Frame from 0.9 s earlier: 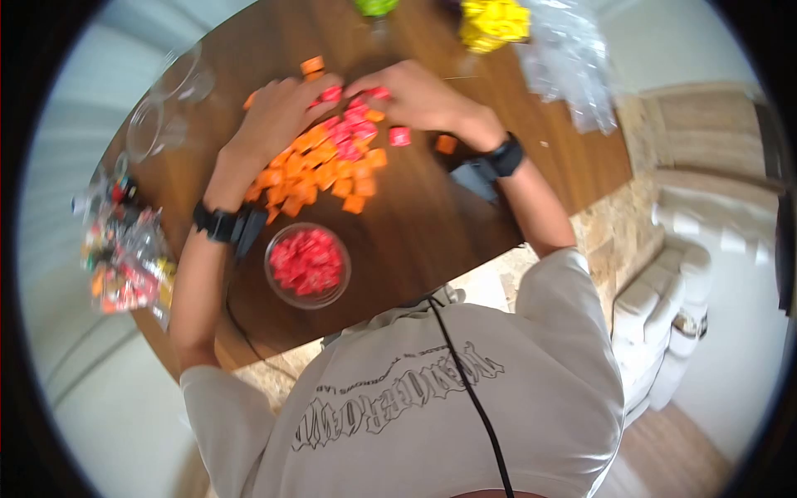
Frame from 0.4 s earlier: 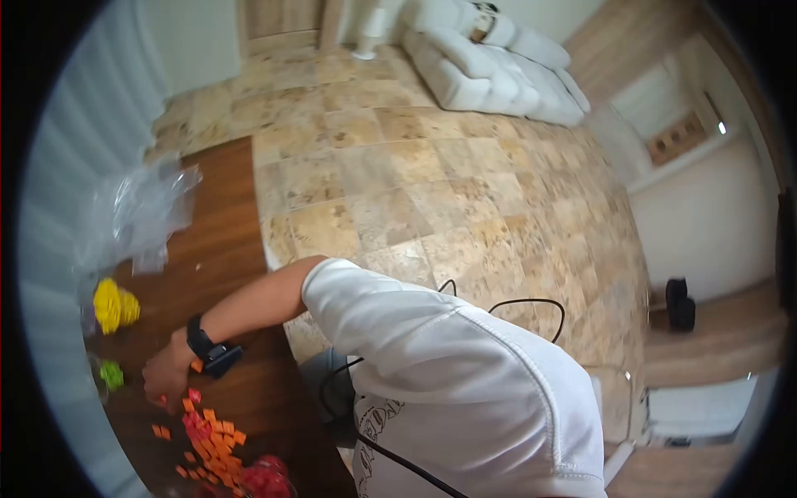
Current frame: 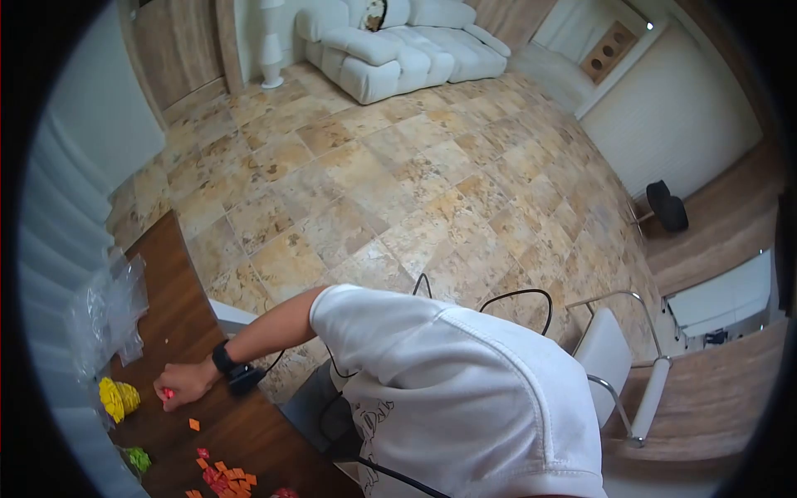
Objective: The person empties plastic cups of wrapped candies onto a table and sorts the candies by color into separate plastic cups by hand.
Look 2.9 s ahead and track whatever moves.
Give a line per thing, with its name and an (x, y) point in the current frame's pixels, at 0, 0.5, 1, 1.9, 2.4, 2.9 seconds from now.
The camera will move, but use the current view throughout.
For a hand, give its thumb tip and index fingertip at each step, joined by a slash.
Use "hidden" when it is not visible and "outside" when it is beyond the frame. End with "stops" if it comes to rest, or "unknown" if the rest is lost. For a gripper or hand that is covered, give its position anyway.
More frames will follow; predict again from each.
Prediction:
clear plastic cup of red candies: (285, 493) (285, 493) outside outside outside (192, 495)
handful of red wrapped candies: (168, 393) (167, 381) outside hidden hidden hidden
left hand: (199, 383)/(184, 373) outside outside outside outside (194, 479)/outside
right hand: (172, 411)/(172, 399) (168, 390)/(175, 391) outside outside outside outside

